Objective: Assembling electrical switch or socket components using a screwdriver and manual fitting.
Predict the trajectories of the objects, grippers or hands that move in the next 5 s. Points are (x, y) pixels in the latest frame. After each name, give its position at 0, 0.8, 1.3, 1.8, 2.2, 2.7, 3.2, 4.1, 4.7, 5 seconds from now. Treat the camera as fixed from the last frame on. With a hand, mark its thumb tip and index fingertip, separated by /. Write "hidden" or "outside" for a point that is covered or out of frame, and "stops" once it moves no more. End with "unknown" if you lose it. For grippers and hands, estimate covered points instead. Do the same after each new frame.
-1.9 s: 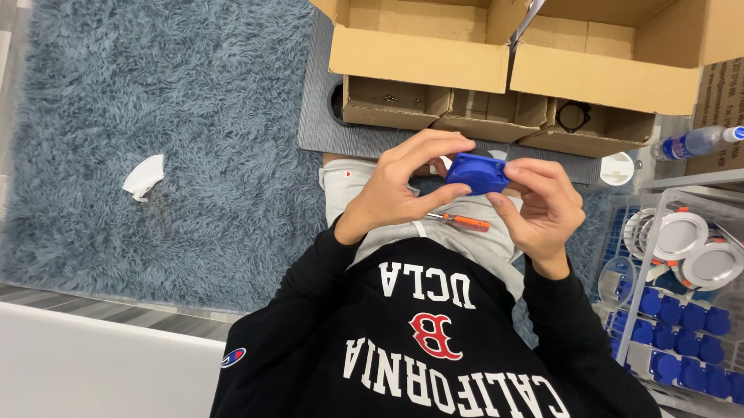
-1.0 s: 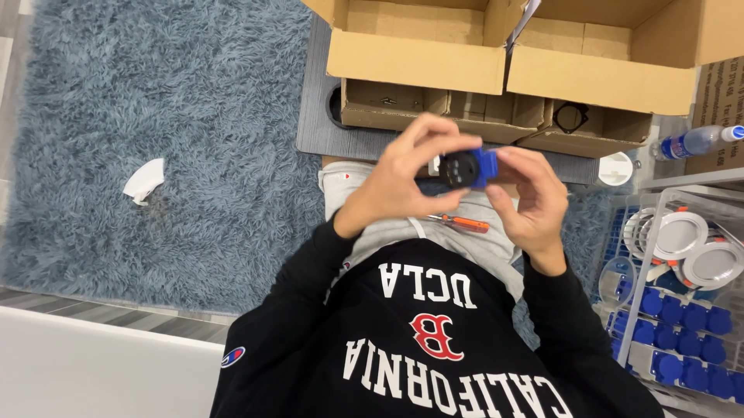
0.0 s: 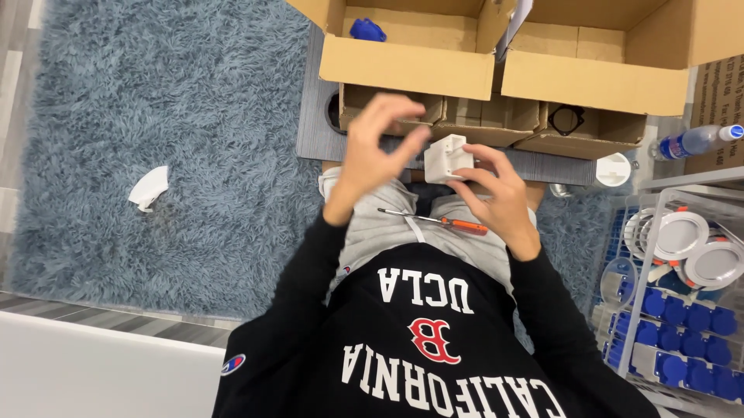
white plastic socket housing: (449, 159) (471, 175) (468, 180) (472, 185) (460, 178) (462, 184) (462, 188) (464, 189) (467, 186) (463, 182)
left hand: (429, 130)/(424, 108) (463, 199)/(461, 146) (460, 209)/(460, 154) (462, 214)/(462, 147) (456, 207)/(453, 142) (460, 211)/(461, 156) (457, 210)/(456, 145) (463, 224)/(466, 156) (461, 218)/(468, 172) (457, 212)/(468, 171)
right hand: (451, 180)/(456, 173) (459, 196)/(498, 149) (476, 216)/(498, 147) (486, 199)/(495, 151) (459, 204)/(484, 167) (481, 222)/(491, 147) (462, 216)/(490, 156) (475, 203)/(486, 151) (488, 207)/(494, 140) (478, 195)/(487, 151)

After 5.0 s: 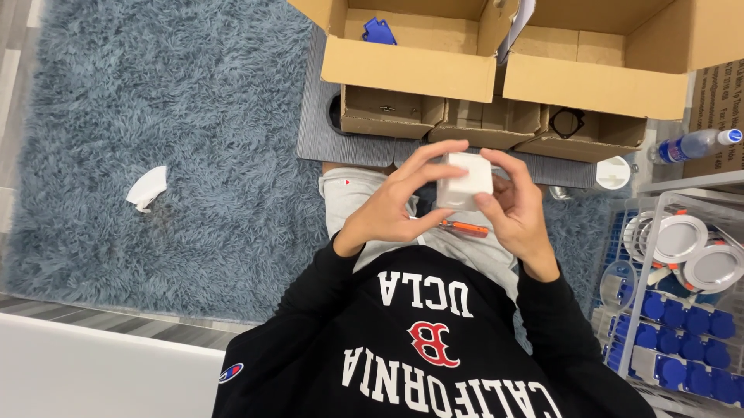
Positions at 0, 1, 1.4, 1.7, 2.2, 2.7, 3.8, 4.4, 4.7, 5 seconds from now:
white plastic socket housing: (465, 181) (453, 181) (458, 188) (458, 187) (456, 173) (443, 157) (440, 155) (441, 153) (436, 157) (434, 157)
small thin translucent plastic piece: hidden hidden (490, 158) (490, 158) (493, 163) (471, 161) (450, 155) (450, 157) hidden hidden
left hand: (458, 211)/(469, 171) (452, 199)/(446, 160) (460, 218)/(441, 156) (460, 208)/(449, 158) (458, 193)/(452, 147) (449, 175)/(438, 140) (448, 173)/(439, 138) (446, 171)/(437, 137) (442, 173)/(436, 139) (439, 173)/(434, 137)
right hand: (478, 195)/(487, 151) (453, 211)/(499, 161) (458, 211)/(496, 162) (469, 196)/(488, 165) (496, 176)/(496, 170) (479, 160)/(478, 161) (457, 157)/(453, 158) (455, 158)/(451, 159) (445, 142)/(443, 142) (442, 143)/(439, 142)

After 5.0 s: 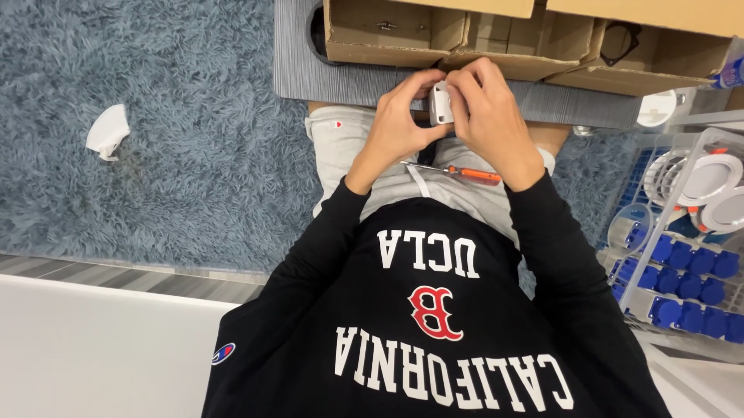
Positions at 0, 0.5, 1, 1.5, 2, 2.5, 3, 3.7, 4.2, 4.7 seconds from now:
white plastic socket housing: (443, 103) (440, 104) (451, 118) (445, 110) (464, 137) (461, 155) (461, 156) (458, 156) (475, 156) (475, 155)
small thin translucent plastic piece: hidden hidden (477, 113) (508, 103) (478, 127) hidden hidden hidden (527, 136) (540, 129)
left hand: (449, 124)/(444, 77) (449, 127)/(443, 77) (453, 145)/(458, 93) (446, 132)/(445, 84) (486, 160)/(473, 115) (484, 170)/(481, 126) (486, 170)/(481, 124) (483, 172)/(475, 126) (496, 182)/(472, 136) (494, 178)/(467, 138)
right hand: (455, 87)/(451, 86) (447, 87)/(445, 85) (481, 112)/(478, 108) (512, 98)/(509, 89) (478, 130)/(477, 127) (472, 138)/(468, 135) (474, 136)/(471, 134) (476, 134)/(472, 134) (530, 135)/(539, 127) (544, 128)/(553, 122)

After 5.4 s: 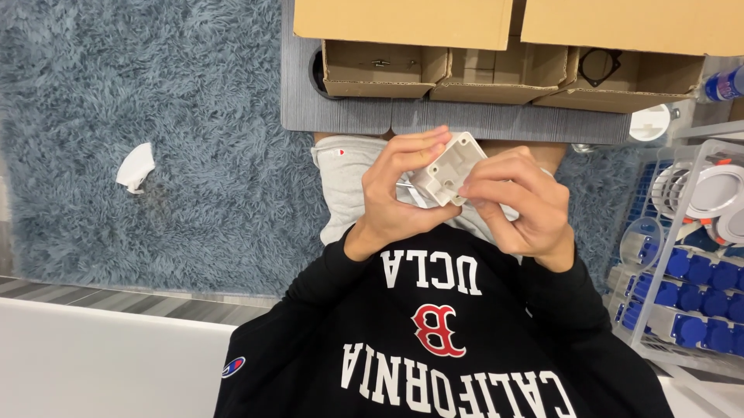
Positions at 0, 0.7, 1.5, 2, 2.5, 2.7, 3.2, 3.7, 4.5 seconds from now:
white plastic socket housing: (450, 170) (444, 180) (447, 183) (446, 181) (444, 180) (446, 179) (445, 176) (439, 172) (470, 167)
left hand: (474, 192)/(445, 150) (463, 205)/(456, 151) (461, 206)/(463, 153) (461, 205)/(459, 153) (458, 203)/(457, 153) (461, 205)/(458, 152) (458, 202)/(454, 146) (441, 184)/(436, 122) (460, 204)/(472, 191)
right hand: (473, 185)/(465, 196) (468, 192)/(458, 197) (470, 193)/(459, 197) (472, 195)/(459, 199) (467, 194)/(457, 198) (469, 189)/(459, 192) (489, 183)/(481, 186) (484, 131)/(476, 130) (473, 182)/(482, 135)

